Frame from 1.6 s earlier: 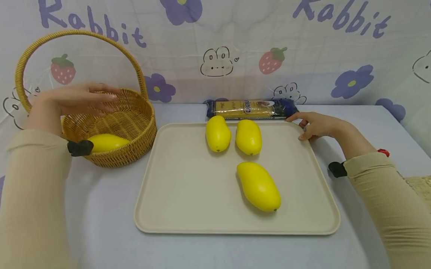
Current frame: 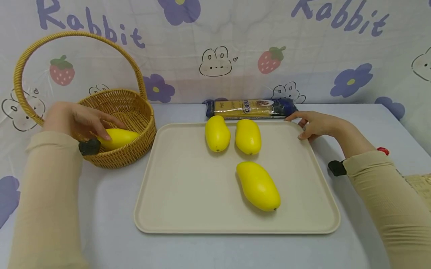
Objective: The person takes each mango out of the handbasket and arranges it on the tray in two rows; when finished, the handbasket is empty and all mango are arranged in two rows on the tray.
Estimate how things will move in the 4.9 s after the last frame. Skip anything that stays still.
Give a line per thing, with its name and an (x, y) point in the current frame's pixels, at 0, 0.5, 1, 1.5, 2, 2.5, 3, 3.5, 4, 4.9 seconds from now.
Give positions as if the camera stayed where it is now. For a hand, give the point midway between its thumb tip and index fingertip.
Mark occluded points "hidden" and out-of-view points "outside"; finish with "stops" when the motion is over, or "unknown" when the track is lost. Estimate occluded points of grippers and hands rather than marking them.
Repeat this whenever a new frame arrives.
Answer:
yellow mango: (117, 138) (124, 132) (126, 124) (133, 93) (179, 110) (204, 143) (207, 165) (208, 172) (205, 175) (204, 178)
left hand: (132, 134) (135, 129) (137, 121) (143, 92) (185, 107) (207, 136) (209, 156) (211, 165) (214, 164) (209, 170)

